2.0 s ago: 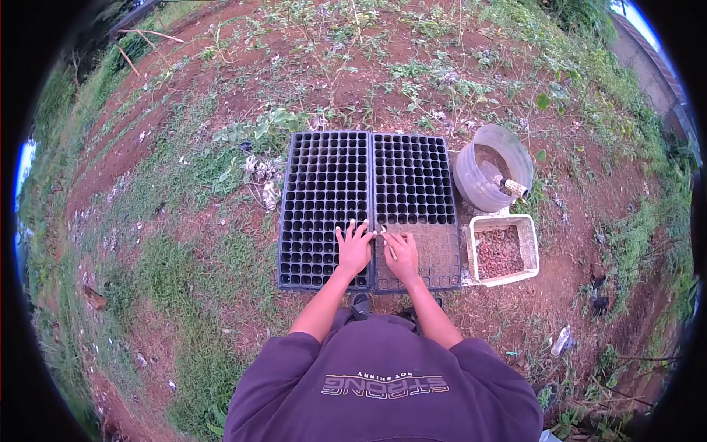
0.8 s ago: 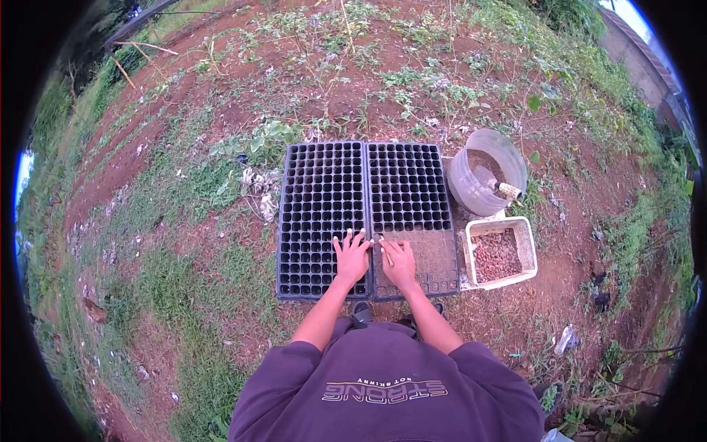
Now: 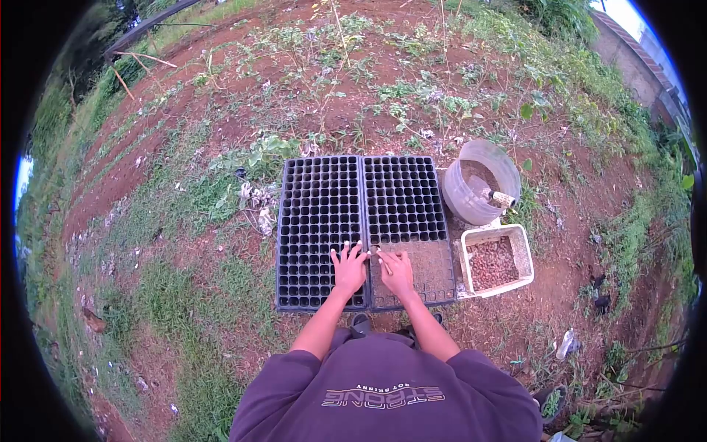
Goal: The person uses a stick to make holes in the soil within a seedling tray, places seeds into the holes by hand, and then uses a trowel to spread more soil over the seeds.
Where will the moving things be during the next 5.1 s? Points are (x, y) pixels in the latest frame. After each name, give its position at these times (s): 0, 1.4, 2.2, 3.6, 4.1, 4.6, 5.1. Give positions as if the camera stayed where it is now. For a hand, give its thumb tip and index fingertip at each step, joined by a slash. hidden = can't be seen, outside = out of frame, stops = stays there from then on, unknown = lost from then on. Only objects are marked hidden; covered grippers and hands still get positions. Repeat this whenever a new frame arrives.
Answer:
thin wooden stick: (383, 261) (384, 258) (392, 259) (430, 255) stops
left hand: (361, 264)/(366, 256) (361, 264)/(367, 256) (360, 264)/(366, 256) (428, 263)/(435, 254) (475, 259)/(478, 242) stops
right hand: (381, 262)/(379, 253) (382, 260)/(378, 251) (392, 262)/(385, 254) (473, 268)/(476, 254) (500, 266)/(501, 254) (498, 261)/(498, 245) (495, 259)/(499, 245)

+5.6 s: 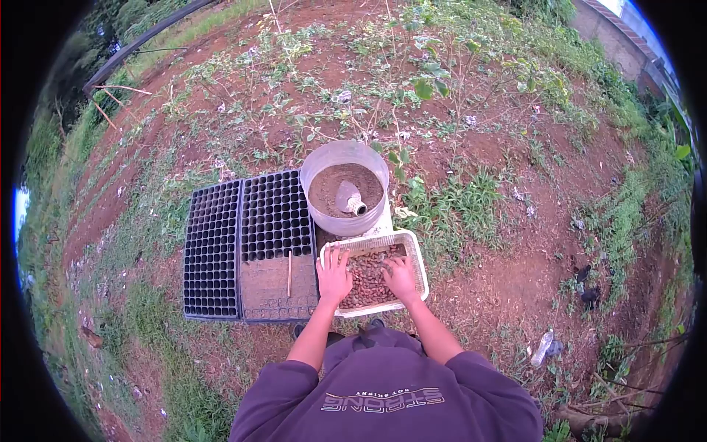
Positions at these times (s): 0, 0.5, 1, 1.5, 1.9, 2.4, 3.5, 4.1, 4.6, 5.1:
small reddish-brown seed: hidden hidden (374, 267) (349, 270) (318, 275) (282, 280) (251, 263) stops
left hand: (346, 273)/(346, 251) (345, 272)/(346, 252) (338, 270)/(338, 253) (304, 287)/(302, 270) (267, 295)/(262, 279) (247, 291)/(240, 275) stops
right hand: (384, 271)/(385, 262) (384, 272)/(385, 269) (376, 273)/(377, 266) (353, 275)/(352, 269) (317, 280)/(317, 275) (281, 284)/(280, 279) (251, 268)/(248, 261) (250, 273)/(249, 264) (257, 272)/(254, 262) (283, 278)/(276, 268)

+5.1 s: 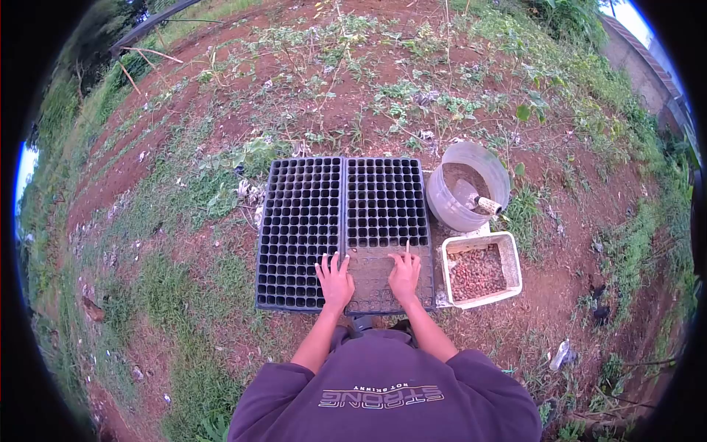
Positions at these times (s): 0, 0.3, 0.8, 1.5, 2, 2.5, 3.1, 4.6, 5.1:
thin wooden stick: (408, 253) (405, 253) (393, 253) (379, 257) (375, 260) (362, 260) stops
right hand: (397, 267)/(391, 256) (402, 268)/(394, 257) (397, 266)/(391, 253) (381, 261)/(380, 255) (378, 262)/(375, 258) (368, 262)/(364, 258) stops

